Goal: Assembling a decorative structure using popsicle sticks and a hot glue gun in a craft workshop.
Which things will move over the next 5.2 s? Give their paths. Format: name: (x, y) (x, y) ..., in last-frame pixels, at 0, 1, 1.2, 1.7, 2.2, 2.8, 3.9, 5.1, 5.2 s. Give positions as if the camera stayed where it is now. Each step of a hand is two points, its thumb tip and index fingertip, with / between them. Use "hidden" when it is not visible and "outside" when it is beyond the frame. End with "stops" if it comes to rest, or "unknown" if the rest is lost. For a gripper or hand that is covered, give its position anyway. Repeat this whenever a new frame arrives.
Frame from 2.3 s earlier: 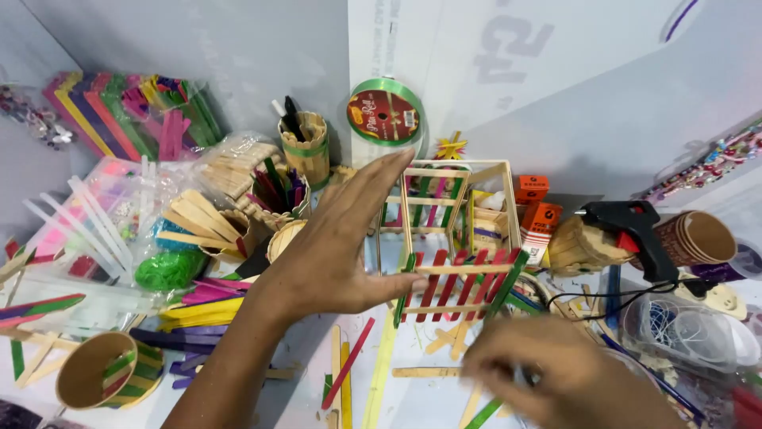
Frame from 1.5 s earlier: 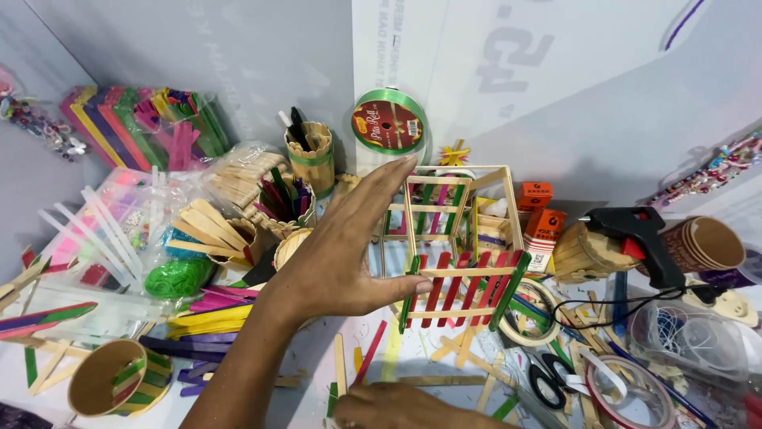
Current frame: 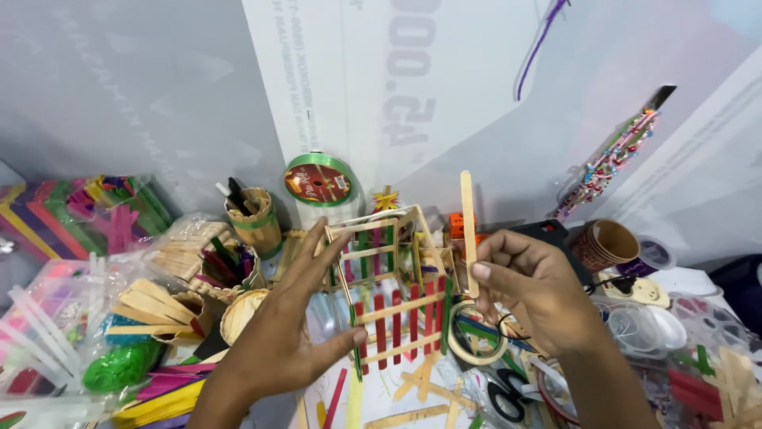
plain wooden popsicle stick: (469, 234) (393, 291) (393, 293) (417, 263) (380, 325) (414, 326) (388, 324) (330, 298) (344, 299)
popsicle stick house frame with red and green slats: (391, 286) (384, 270) stops
left hand: (367, 331)/(347, 229) (368, 289)/(369, 267) (351, 300)/(353, 278) (248, 272)/(219, 258) (362, 288)/(379, 275) (421, 342)/(433, 343) (397, 332)/(396, 308) (333, 302)/(321, 270) (346, 309)/(337, 275)
right hand: (475, 268)/(480, 267) (431, 314)/(432, 305) (439, 307)/(440, 302) (446, 300)/(446, 282) (401, 337)/(407, 322) (448, 308)/(435, 317) (449, 345)/(459, 349) outside outside

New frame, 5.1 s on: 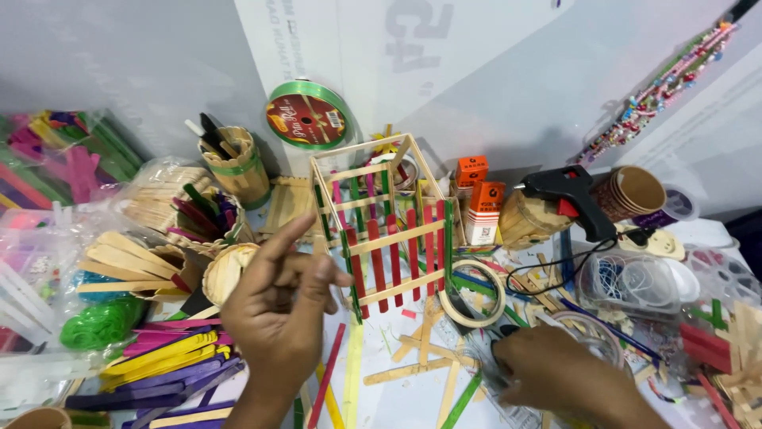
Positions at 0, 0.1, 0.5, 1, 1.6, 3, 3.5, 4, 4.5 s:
plain wooden popsicle stick: (321, 256) (337, 258) (386, 281) (376, 277) (379, 282) (394, 299) (385, 298) (384, 291) (388, 287)
yellow utility knife: (500, 381) (490, 374) (500, 327) (471, 286) (478, 280) (467, 268) (459, 275) (459, 269) (472, 255)
left hand: (325, 262)/(309, 224) (341, 270)/(329, 230) (390, 289)/(393, 265) (379, 284)/(386, 260) (380, 286)/(391, 266) (398, 307)/(405, 289) (398, 305)/(406, 282) (396, 297)/(398, 283) (394, 297)/(396, 279)
right hand: (505, 402)/(512, 384) (503, 390)/(512, 386) (499, 326)/(471, 334) (473, 305)/(443, 237) (465, 290)/(443, 259) (490, 264)/(449, 251) (484, 271)/(438, 263) (485, 264)/(437, 255) (489, 254)/(459, 236)

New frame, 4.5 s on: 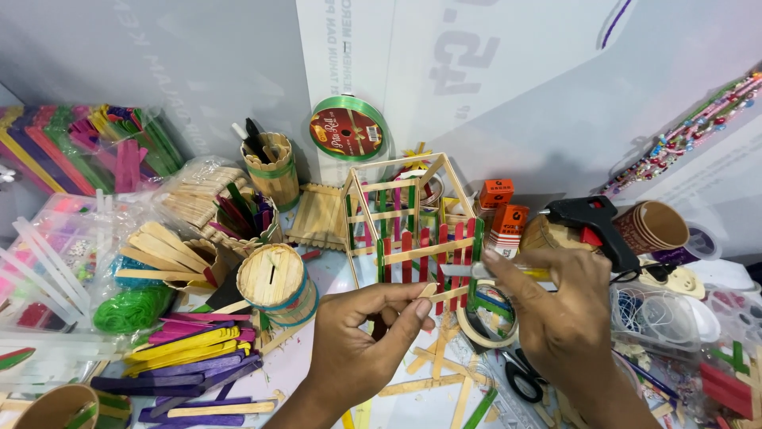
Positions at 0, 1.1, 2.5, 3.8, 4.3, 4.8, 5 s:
plain wooden popsicle stick: (423, 296) (417, 304) (413, 309) (406, 323) (410, 316) (425, 295) (429, 298)
yellow utility knife: (502, 273) (486, 290) (487, 294) (485, 296) (489, 292) (499, 285) (497, 288)
left hand: (428, 305)/(431, 289) (431, 305)/(430, 312) (432, 307)/(434, 296) (433, 309)/(430, 312) (433, 308)/(433, 295) (428, 307)/(430, 287) (428, 306)/(436, 293)
right hand: (518, 274)/(493, 253) (503, 294)/(468, 273) (504, 300)/(468, 274) (506, 300)/(468, 275) (511, 297)/(471, 273) (495, 295)/(481, 260) (496, 295)/(477, 266)

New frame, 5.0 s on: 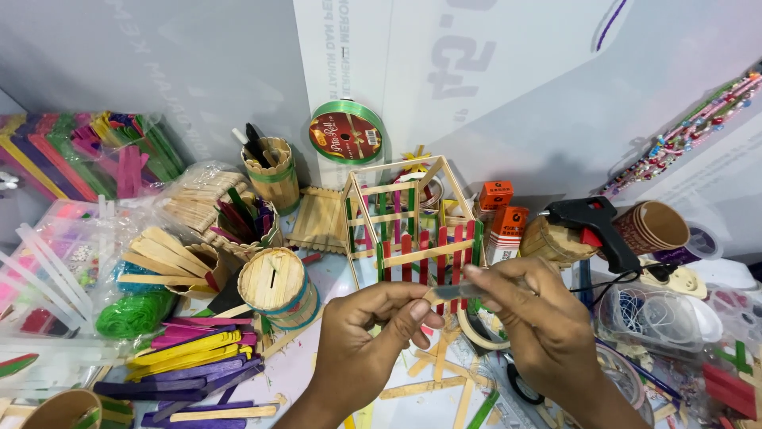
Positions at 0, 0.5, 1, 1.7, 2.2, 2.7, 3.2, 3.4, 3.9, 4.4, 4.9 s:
plain wooden popsicle stick: (426, 299) (426, 301) (428, 305) (430, 303) (427, 314) (430, 318) (402, 313) (400, 311) (402, 312) (414, 310) (442, 320)
yellow utility knife: (494, 288) (488, 292) (485, 296) (487, 296) (487, 300) (486, 306) (495, 298) (480, 312) (476, 313) (494, 305) (513, 318)
left hand: (425, 307)/(434, 294) (424, 309)/(434, 300) (424, 312)/(436, 301) (427, 312)/(435, 298) (432, 324)/(446, 322) (430, 324)/(442, 314) (428, 307)/(425, 293) (419, 304)/(413, 294) (419, 308)/(413, 302) (422, 311)/(417, 300) (453, 326)/(457, 313)
right hand: (494, 296)/(474, 267) (499, 294)/(463, 275) (498, 294)/(461, 279) (505, 292)/(464, 280) (486, 302)/(461, 281) (483, 310)/(461, 286) (484, 313)/(480, 272) (475, 323)/(463, 283) (471, 325)/(459, 285) (488, 310)/(471, 271) (464, 318)/(459, 301)

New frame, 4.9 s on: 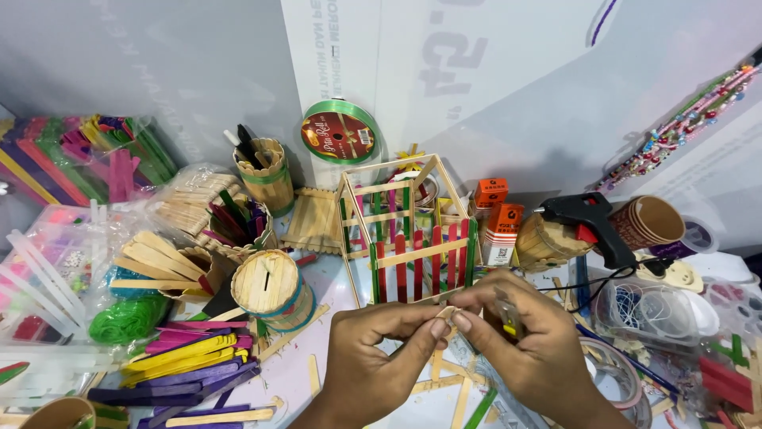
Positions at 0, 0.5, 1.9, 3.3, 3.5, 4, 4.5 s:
plain wooden popsicle stick: (436, 319) (426, 328) (436, 323) (436, 325) (436, 322) (447, 322) (456, 277)
yellow utility knife: (507, 316) (488, 333) (483, 331) (488, 328) (497, 315) (522, 319) (556, 292)
left hand: (447, 325)/(451, 312) (442, 325)/(446, 315) (443, 330)/(434, 324) (437, 330)/(434, 330) (449, 326)/(440, 316) (463, 333)/(462, 317) (419, 305)/(413, 279)
right hand: (458, 316)/(453, 300) (450, 320)/(454, 311) (447, 348)/(460, 311) (458, 344)/(463, 309) (476, 316)/(462, 315) (467, 317)/(461, 321) (523, 254)/(519, 272)

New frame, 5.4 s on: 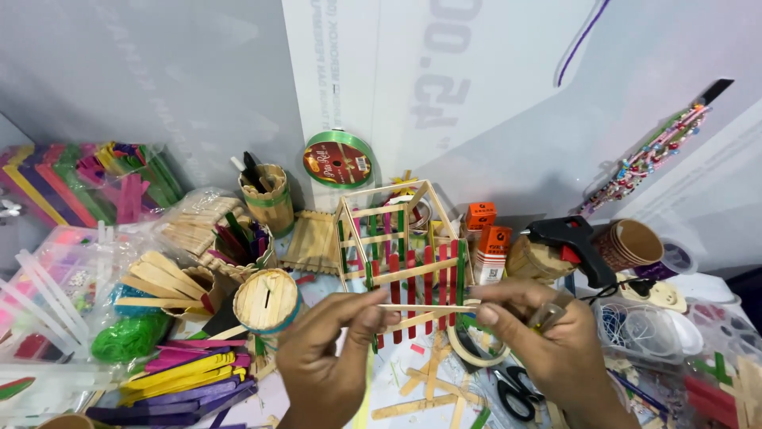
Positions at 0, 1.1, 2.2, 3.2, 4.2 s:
plain wooden popsicle stick: (426, 307) (432, 328) (400, 306) (413, 323) (420, 366)
yellow utility knife: (542, 319) (518, 310) (440, 414) (442, 407) hidden
black hot glue gun: (571, 243) (571, 243) (571, 243) (574, 235) (463, 210)
left hand: (374, 311)/(383, 297) (373, 311)/(388, 313) (349, 281)/(369, 283) (380, 296)/(395, 299) (400, 336)/(418, 342)
right hand: (483, 314)/(474, 294) (475, 336)/(470, 337) (443, 424)/(431, 411) (565, 258)/(590, 225) (454, 262)/(472, 164)

